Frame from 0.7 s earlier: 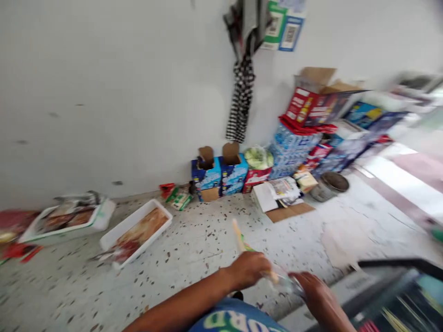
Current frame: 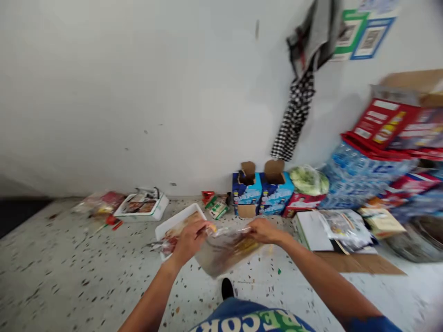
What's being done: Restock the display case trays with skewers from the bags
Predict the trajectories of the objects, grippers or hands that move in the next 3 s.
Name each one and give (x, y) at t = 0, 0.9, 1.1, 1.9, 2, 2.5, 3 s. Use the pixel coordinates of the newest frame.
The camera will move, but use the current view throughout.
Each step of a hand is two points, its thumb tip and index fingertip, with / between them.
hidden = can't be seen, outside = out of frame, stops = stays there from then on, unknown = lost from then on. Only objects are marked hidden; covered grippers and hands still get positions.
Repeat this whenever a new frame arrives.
clear plastic skewer bag with yellow-green label: (225, 247) (220, 224) (178, 235) (71, 238) (66, 231) (50, 214) (60, 206)
right hand: (245, 234)/(247, 239) (231, 213)/(234, 218) (194, 221)/(197, 225) (94, 225)/(95, 230) (88, 220)/(88, 225) (73, 212)/(71, 215) (77, 204)/(78, 205)

